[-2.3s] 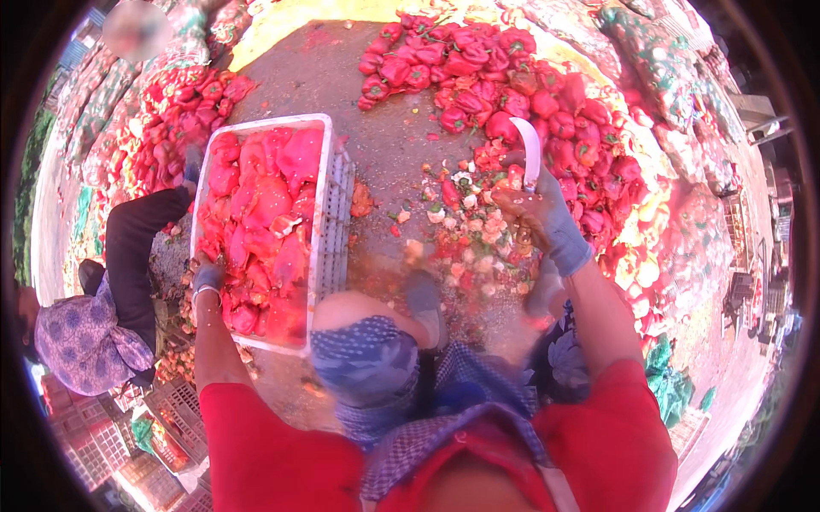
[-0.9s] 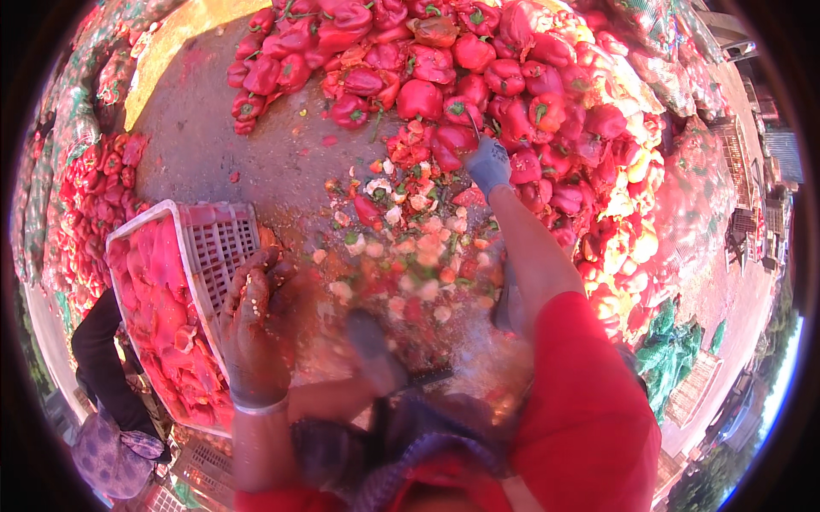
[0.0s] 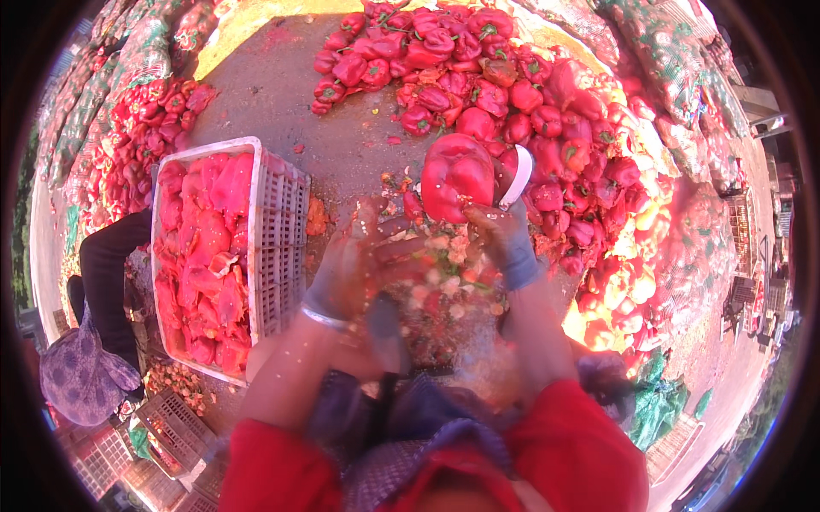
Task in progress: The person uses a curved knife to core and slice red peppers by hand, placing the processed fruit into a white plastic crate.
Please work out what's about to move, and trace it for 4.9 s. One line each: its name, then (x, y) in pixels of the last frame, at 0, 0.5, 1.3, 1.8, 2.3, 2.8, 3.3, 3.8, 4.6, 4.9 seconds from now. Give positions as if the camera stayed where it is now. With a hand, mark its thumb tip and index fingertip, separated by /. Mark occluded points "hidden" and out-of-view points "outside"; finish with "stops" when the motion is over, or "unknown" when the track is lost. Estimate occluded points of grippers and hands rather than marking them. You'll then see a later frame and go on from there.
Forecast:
curved knife: (519, 179) (516, 227) (484, 236) (468, 234) (457, 251) (443, 241) (458, 231) (528, 263) (536, 237) (524, 206)
large red bell pepper: (457, 177) (429, 278) (425, 239) (426, 228) (422, 223) (403, 218) (364, 198) (471, 296) (431, 270) (406, 240)
left hand: (362, 203)/(393, 204) (421, 273)/(418, 180) (452, 265)/(409, 207) (443, 256)/(415, 209) (430, 249)/(400, 207) (413, 231)/(370, 179) (392, 235)/(379, 197) (469, 306)/(475, 247) (419, 246)/(413, 208) (378, 200)/(367, 183)
right hand: (469, 207)/(485, 169) (456, 302)/(475, 202) (475, 272)/(488, 234) (474, 282)/(489, 256) (453, 286)/(462, 258) (448, 274)/(458, 244) (462, 278)/(468, 233) (477, 323)/(506, 228) (471, 277)/(499, 213) (471, 240)/(478, 197)

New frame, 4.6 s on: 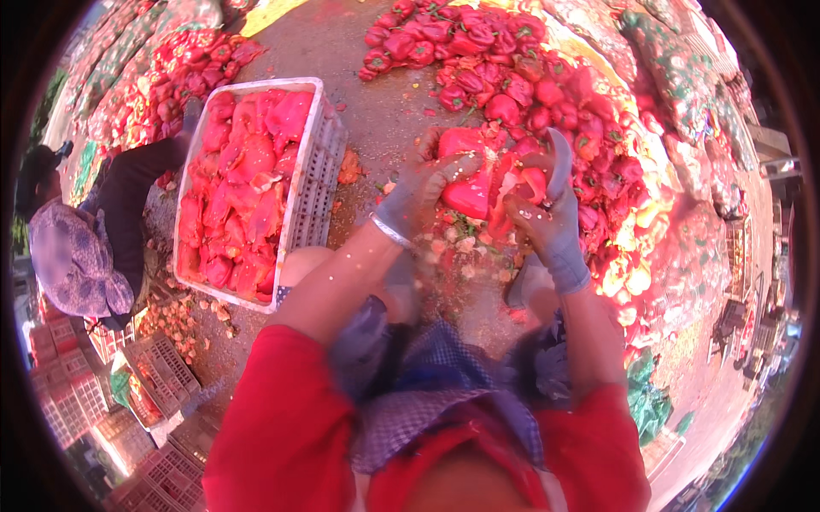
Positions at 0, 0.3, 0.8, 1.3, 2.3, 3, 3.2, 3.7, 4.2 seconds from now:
curved knife: (561, 166) (553, 141) (484, 66) (441, 107) (528, 200) (556, 217) (551, 211) (543, 188) (539, 171)
large red bell pepper: (480, 179) (467, 154) (394, 111) (405, 152) (500, 229) (503, 251) (497, 247) (489, 225) (478, 221)
left hand: (473, 161)/(468, 137) (445, 123)/(432, 115) (341, 107)/(343, 110) (360, 120)/(419, 106) (506, 241)/(512, 208) (512, 244)/(523, 225) (510, 232)/(520, 218) (490, 207)/(501, 203) (470, 195)/(485, 196)
right hand: (509, 195)/(535, 146) (510, 168)/(520, 133) (413, 100)/(431, 68) (426, 155)/(427, 95) (508, 241)/(521, 197) (528, 253)/(525, 235) (525, 245)/(522, 225) (513, 227)/(522, 192) (523, 197)/(544, 168)

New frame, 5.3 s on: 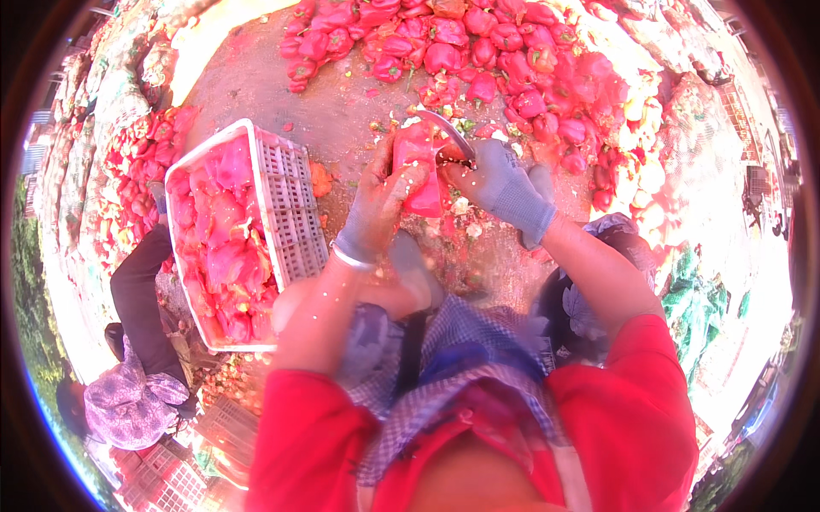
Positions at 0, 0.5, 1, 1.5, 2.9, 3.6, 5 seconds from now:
curved knife: (450, 132) (478, 101) (448, 90) (496, 66) (448, 93) (421, 115) (491, 75)
large red bell pepper: (419, 172) (465, 138) (445, 132) (367, 138) (235, 294) (234, 305) (234, 305)
left hand: (422, 167)/(416, 132) (464, 162)/(426, 123) (442, 151)/(403, 117) (322, 134)/(352, 101) (225, 280)/(200, 278) (227, 289)/(204, 280) (316, 146)/(326, 139)
right hand: (453, 169)/(460, 158) (474, 151)/(457, 136) (449, 127)/(434, 124) (469, 108)/(473, 100) (429, 131)/(427, 122) (409, 165)/(413, 152) (481, 88)/(496, 94)

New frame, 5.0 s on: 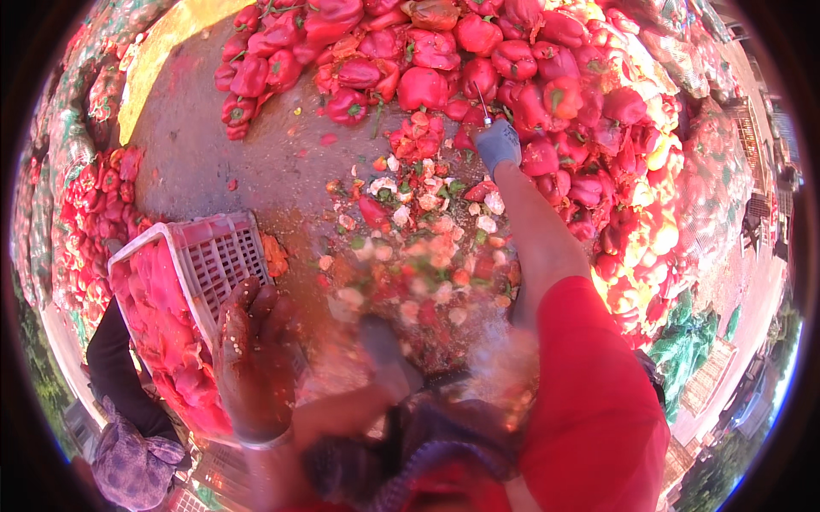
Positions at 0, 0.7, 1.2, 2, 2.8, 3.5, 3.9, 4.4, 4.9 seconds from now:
curved knife: (484, 108) (424, 146) (485, 125) (440, 314) (406, 335) (403, 334) (414, 328) (423, 327) (447, 285)
red bell pepper with green stem: (469, 136) (462, 151) (455, 165) (327, 357) (313, 364) (285, 360) (366, 366) (399, 393) (405, 380)
left hand: (237, 315)/(252, 284) (254, 314)/(271, 290) (282, 313)/(303, 282) (348, 364)/(277, 307) (348, 369)/(269, 331) (267, 360)/(205, 329) (368, 349)/(330, 304) (414, 395)/(382, 347) (405, 388)/(382, 324)
right hand: (471, 127)/(490, 131) (445, 159)/(447, 137) (454, 177)/(469, 149) (420, 383)/(435, 343) (404, 383)/(424, 352) (440, 375)/(448, 346) (405, 396)/(432, 316) (432, 391)/(456, 319) (433, 374)/(442, 313)

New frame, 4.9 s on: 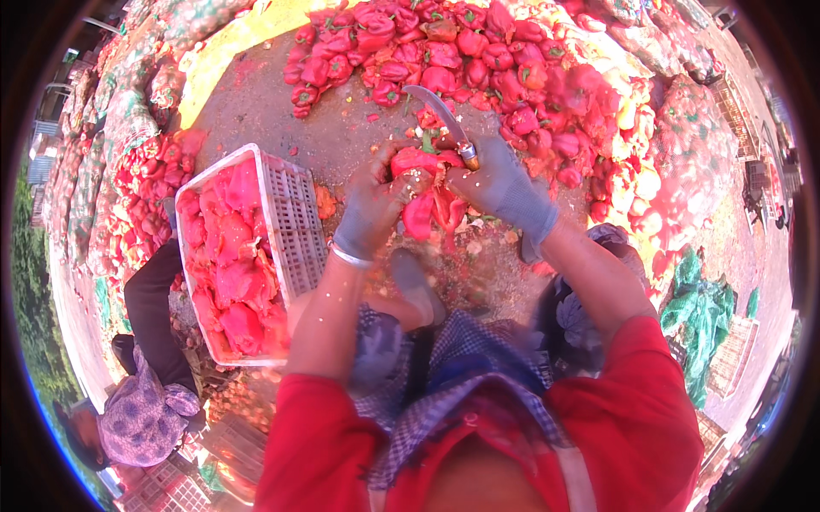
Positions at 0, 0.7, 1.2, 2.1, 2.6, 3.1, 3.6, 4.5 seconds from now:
curved knife: (447, 118) (427, 140) (447, 119) (452, 129) (457, 109) (416, 153) (386, 47) (192, 78)
red bell pepper with green stem: (428, 187) (427, 195) (421, 195) (407, 191) (406, 185) (375, 176) (330, 176) (325, 178)
torn red pepper piece: hidden hidden hidden hidden hidden hidden (381, 129) (225, 153)
left hand: (427, 176)/(415, 147) (435, 185)/(415, 157) (414, 179)/(400, 164) (373, 156)/(381, 143) (376, 157)/(376, 146) (343, 148)/(339, 144) (300, 161)/(296, 163) (290, 163)/(291, 158)
right hand: (445, 177)/(449, 149) (443, 185)/(441, 146) (453, 174)/(438, 155) (450, 172)/(412, 137) (449, 166)/(427, 130) (409, 177)/(380, 136) (414, 104)/(397, 67) (222, 148)/(220, 120)

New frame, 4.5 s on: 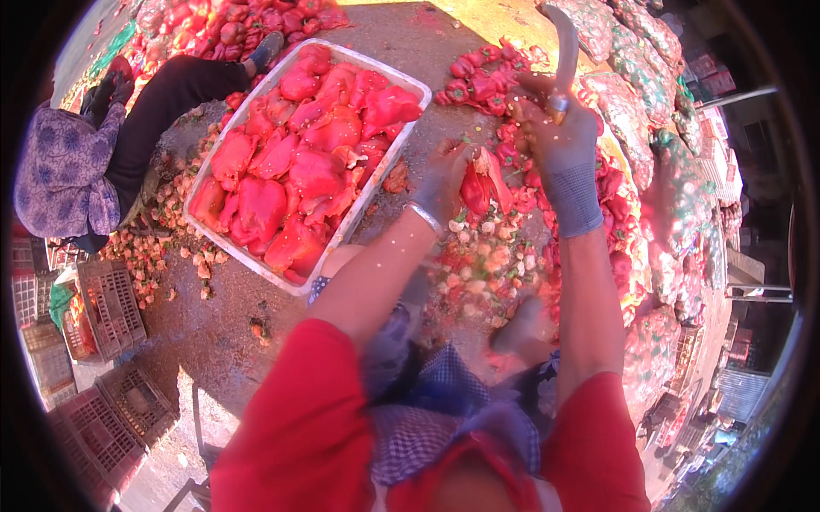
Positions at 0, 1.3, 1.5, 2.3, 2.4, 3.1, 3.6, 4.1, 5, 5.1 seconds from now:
curved knife: (565, 54) (596, 241) (597, 241) (556, 230) (548, 228) (574, 226) (537, 227) (570, 230) (580, 211) (578, 204)
red bell pepper with green stem: (482, 183) (544, 278) (543, 278) (533, 266) (532, 272) (528, 247) (525, 262) (533, 254) (509, 247) (494, 225)
torn red pepper piece: (523, 115) (370, 143) stops
left hand: (474, 147)/(471, 143) (561, 279)/(567, 260) (558, 273)/(561, 262) (546, 259)/(555, 242) (545, 268)/(557, 251) (533, 246)/(540, 225) (534, 262)/(544, 239) (551, 251)/(555, 232) (507, 225)/(513, 217) (491, 200)/(497, 190)
right hand: (513, 103)/(521, 83) (566, 270)/(564, 256) (566, 270)/(568, 255) (546, 262)/(564, 241) (541, 263)/(560, 240) (560, 252)/(573, 238) (538, 258)/(555, 236) (544, 252)/(551, 241) (542, 244)/(547, 229) (544, 239)/(544, 223)

